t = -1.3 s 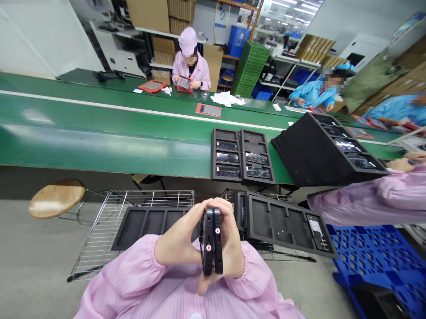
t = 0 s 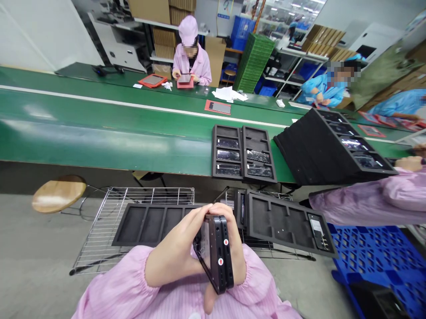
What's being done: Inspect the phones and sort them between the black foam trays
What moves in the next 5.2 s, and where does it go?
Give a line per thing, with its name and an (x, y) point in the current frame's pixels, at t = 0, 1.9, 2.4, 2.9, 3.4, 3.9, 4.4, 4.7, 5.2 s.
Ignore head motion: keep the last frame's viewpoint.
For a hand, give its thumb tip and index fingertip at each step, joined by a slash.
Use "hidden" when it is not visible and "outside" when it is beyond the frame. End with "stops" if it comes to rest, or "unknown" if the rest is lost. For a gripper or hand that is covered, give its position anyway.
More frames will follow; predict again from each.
black smartphone with white label: (213, 253) (201, 222) (207, 235) (209, 222) (221, 195) (245, 132) (234, 130) (234, 130) (232, 127)
black smartphone: (226, 252) (212, 222) (222, 237) (221, 225) (225, 202) (244, 137) (233, 133) (233, 133) (227, 132)
left hand: (217, 259)/(216, 207) (213, 234)/(205, 191) (216, 246)/(215, 199) (215, 235)/(213, 191) (211, 199)/(212, 183) (192, 157)/(186, 156) stops
right hand: (183, 306)/(211, 214) (183, 246)/(201, 195) (178, 286)/(206, 196) (187, 264)/(210, 183) (226, 189)/(225, 187) (248, 130)/(249, 132) (221, 126)/(223, 124) (220, 125)/(224, 125) (244, 120)/(246, 119)

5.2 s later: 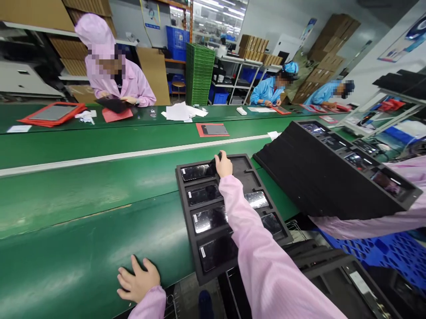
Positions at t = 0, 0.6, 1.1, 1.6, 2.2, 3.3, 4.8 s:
black smartphone with white label: (200, 170) (200, 169) (190, 179) outside outside outside hidden
right hand: (214, 157)/(217, 153) (206, 175)/(210, 162) (194, 189)/(197, 179) outside outside outside outside/(343, 316)

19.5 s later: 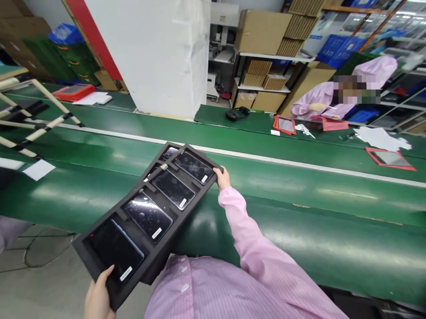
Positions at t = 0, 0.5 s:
black foam tray holding four phones: (154, 215) (234, 229)
left hand: (113, 262)/(110, 257) (181, 222)/(175, 207)
right hand: (214, 167)/(215, 167) (305, 274)/(307, 274)

